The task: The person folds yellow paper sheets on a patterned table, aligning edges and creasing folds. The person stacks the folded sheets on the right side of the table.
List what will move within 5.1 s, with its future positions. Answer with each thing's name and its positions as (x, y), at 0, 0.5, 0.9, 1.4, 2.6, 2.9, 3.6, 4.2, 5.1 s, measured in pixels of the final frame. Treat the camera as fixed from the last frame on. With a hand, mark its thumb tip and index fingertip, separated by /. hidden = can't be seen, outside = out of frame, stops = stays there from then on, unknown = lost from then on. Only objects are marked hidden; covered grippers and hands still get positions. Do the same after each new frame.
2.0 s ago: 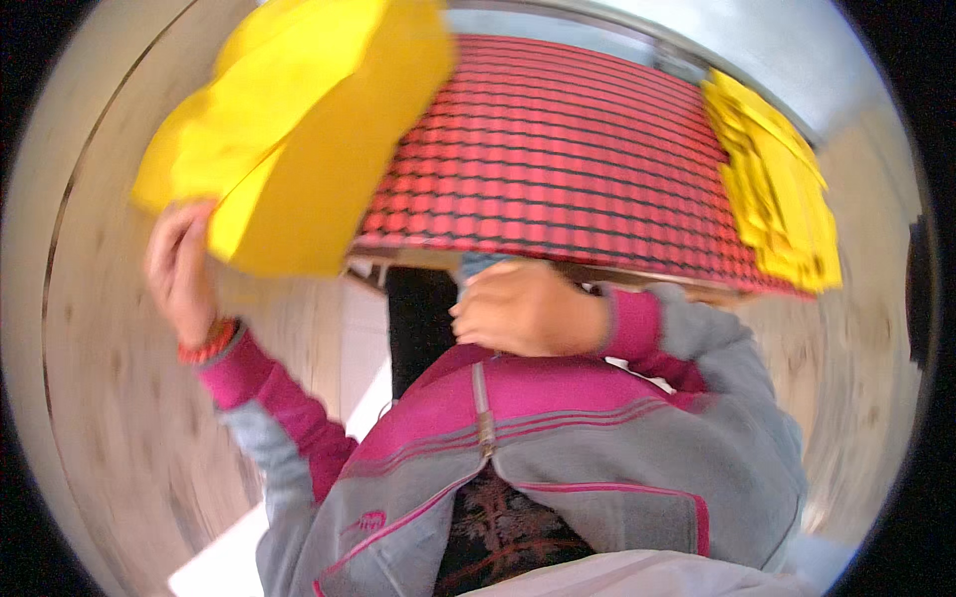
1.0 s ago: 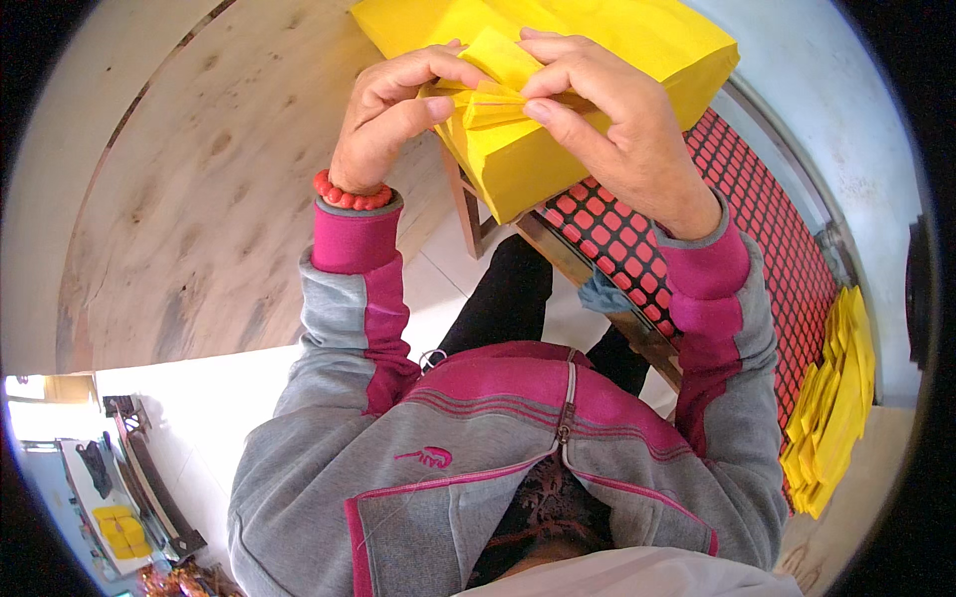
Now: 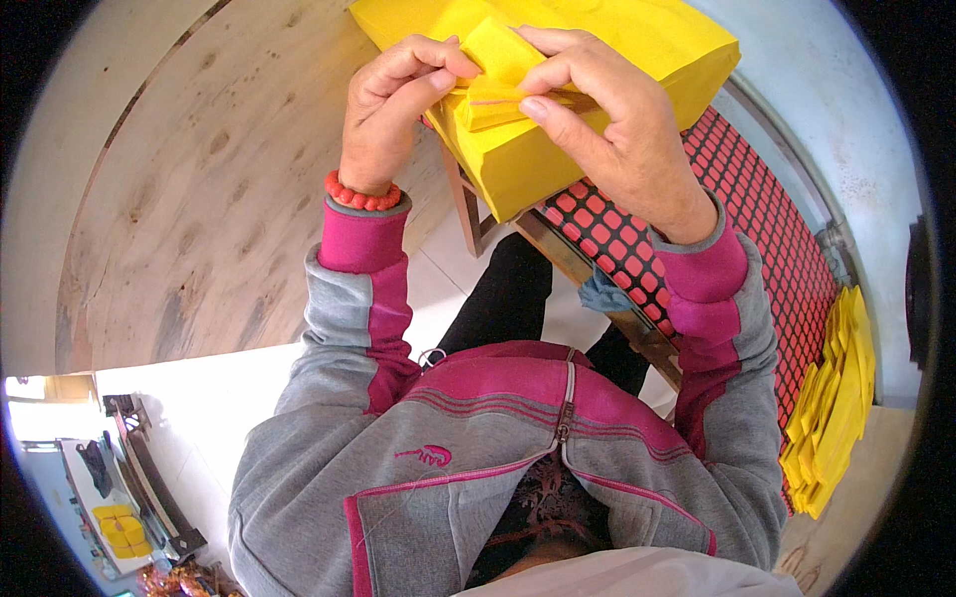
left hand: (444, 75)/(458, 69) (460, 86)/(458, 82) (458, 81)/(455, 79) (447, 99)/(456, 75) (450, 76)/(452, 74) (441, 89)/(473, 80) (446, 106)/(461, 84) (462, 103)/(464, 90) (466, 92)/(461, 85)

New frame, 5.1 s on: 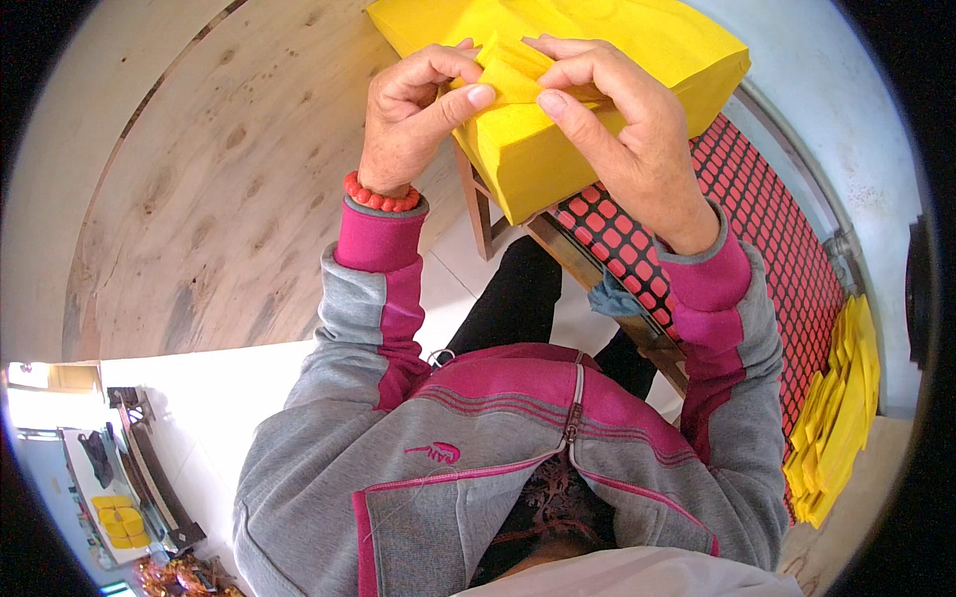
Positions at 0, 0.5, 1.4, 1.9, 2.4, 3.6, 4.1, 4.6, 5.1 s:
thin bunch of yellow paper sheets: (538, 30) (533, 48) (499, 97) (553, 56) (530, 36) (529, 48) stops
left hand: (484, 95)/(480, 89) (485, 97)/(480, 78) (447, 68)/(472, 62) (466, 80)/(502, 76) (473, 85)/(510, 88) (455, 79)/(466, 67) (466, 92)/(476, 82) (467, 82)/(469, 75) (457, 97)/(472, 85)
right hand: (547, 102)/(554, 83) (558, 93)/(564, 79) (626, 287)/(634, 274) (571, 363)/(569, 348) (560, 119)/(554, 95) (556, 120)/(567, 100) (550, 115)/(565, 99) (560, 112)/(571, 91) (557, 117)/(571, 102)

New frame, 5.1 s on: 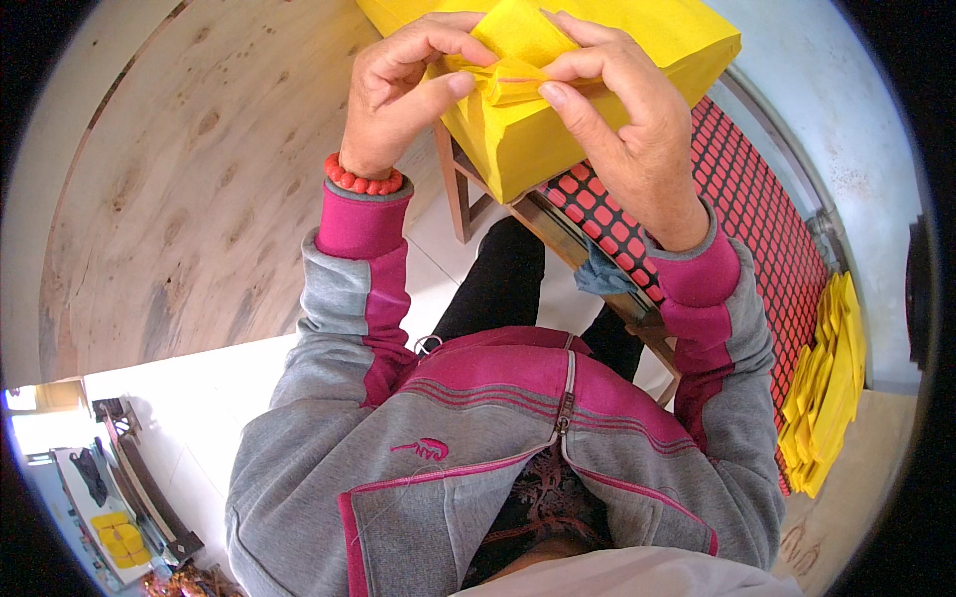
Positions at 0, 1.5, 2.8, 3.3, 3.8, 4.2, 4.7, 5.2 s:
left hand: (447, 71)/(463, 59) (454, 58)/(456, 52) (444, 87)/(469, 62) (460, 80)/(467, 67) (460, 54)/(458, 45) (449, 69)/(458, 57) (450, 86)/(478, 68) (445, 87)/(473, 61)

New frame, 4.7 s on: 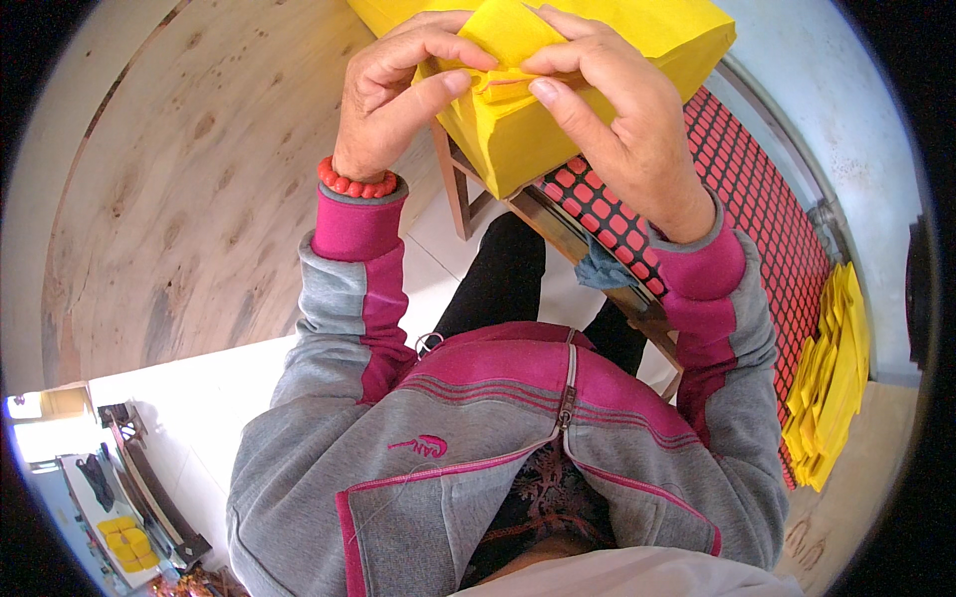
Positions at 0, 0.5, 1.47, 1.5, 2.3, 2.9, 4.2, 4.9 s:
thin bunch of yellow paper sheets: (518, 22) (521, 23) (518, 20) (517, 20) (526, 10) outside (733, 225) (717, 241)
left hand: (442, 83)/(469, 64) (437, 84)/(464, 57) (450, 60)/(462, 51) (452, 60)/(463, 51) (486, 58)/(469, 10) (480, 64)/(503, 44) (730, 341)/(736, 339) (727, 261)/(750, 237)
right hand: (545, 89)/(548, 72) (544, 81)/(550, 64) (543, 81)/(551, 64) (542, 79)/(548, 62) (558, 65)/(561, 46) (543, 70)/(550, 50) (768, 248)/(759, 236) (765, 251)/(761, 247)

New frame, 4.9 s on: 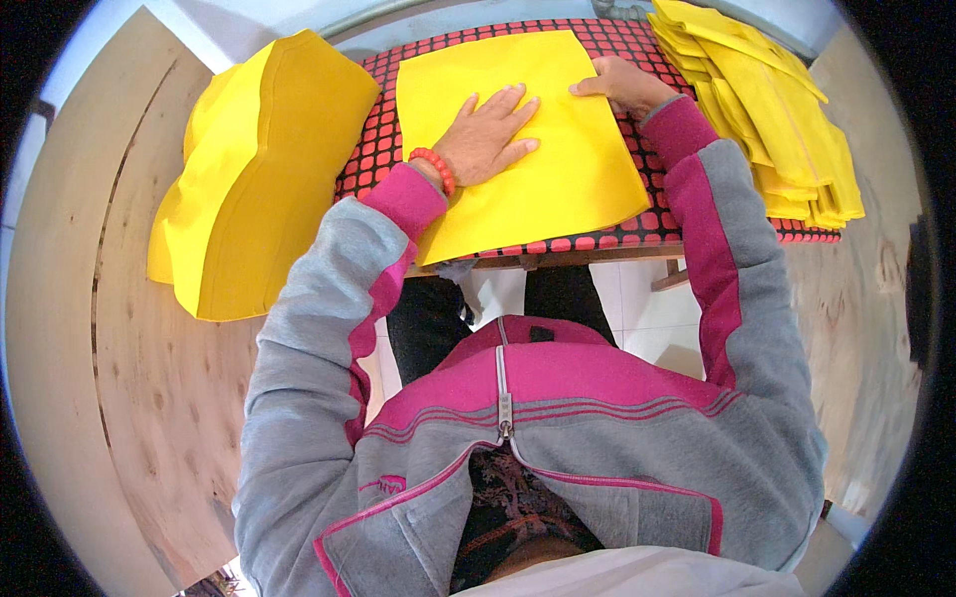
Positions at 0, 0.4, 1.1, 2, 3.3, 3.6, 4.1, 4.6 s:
left hand: (532, 145)/(535, 103) (526, 116)/(524, 82) (566, 94)/(559, 56) (513, 273)/(510, 198) (563, 144)/(555, 94) (547, 158)/(540, 100) (518, 145)/(497, 88) (517, 148)/(495, 89)
right hand: (572, 91)/(571, 90) (568, 94)/(569, 90) (570, 96)/(572, 93) (574, 88)/(564, 81) (578, 72)/(580, 87) (574, 77)/(589, 86) (569, 70)/(574, 64) (606, 105)/(604, 95)

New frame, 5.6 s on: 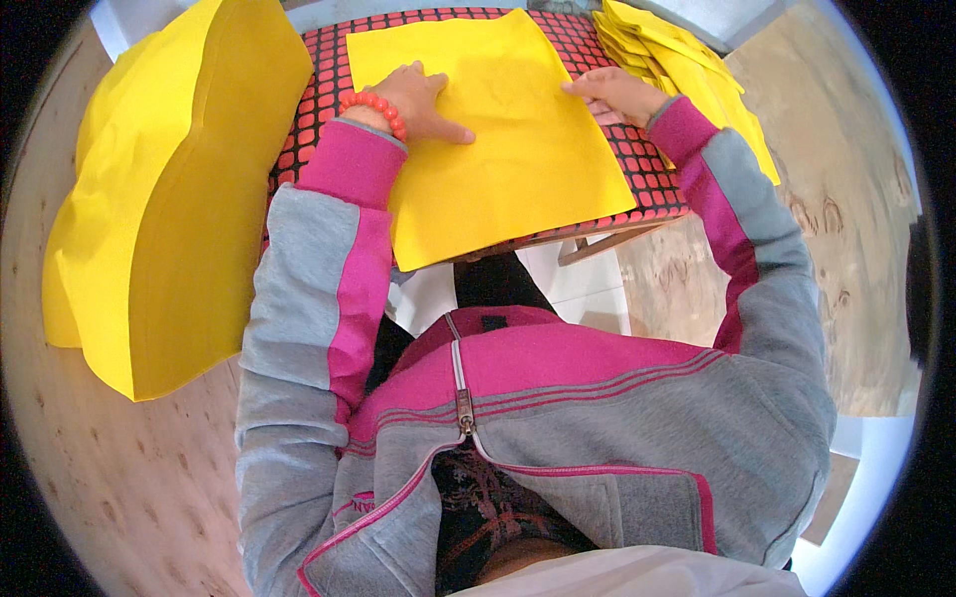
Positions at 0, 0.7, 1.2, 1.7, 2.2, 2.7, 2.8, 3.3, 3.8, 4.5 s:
thin bunch of yellow paper sheets: (481, 131) (484, 127) (490, 127) (498, 128) (495, 128) (497, 130) (499, 130) (505, 131) (504, 129) (508, 122)
left hand: (462, 141)/(436, 79) (461, 141)/(435, 86) (461, 141)/(439, 85) (472, 132)/(441, 89) (468, 138)/(444, 83) (480, 128)/(481, 99) (478, 129)/(479, 101) (476, 136)/(473, 94) (484, 143)/(475, 95) (481, 143)/(470, 100)
right hand: (560, 87)/(573, 98) (529, 53)/(551, 63) (527, 44)/(535, 38) (546, 60)/(541, 48) (564, 74)/(573, 79) (584, 84)/(591, 95) (596, 109)/(603, 116) (599, 124)/(616, 122) (533, 46)/(531, 45) (556, 48)/(549, 56)

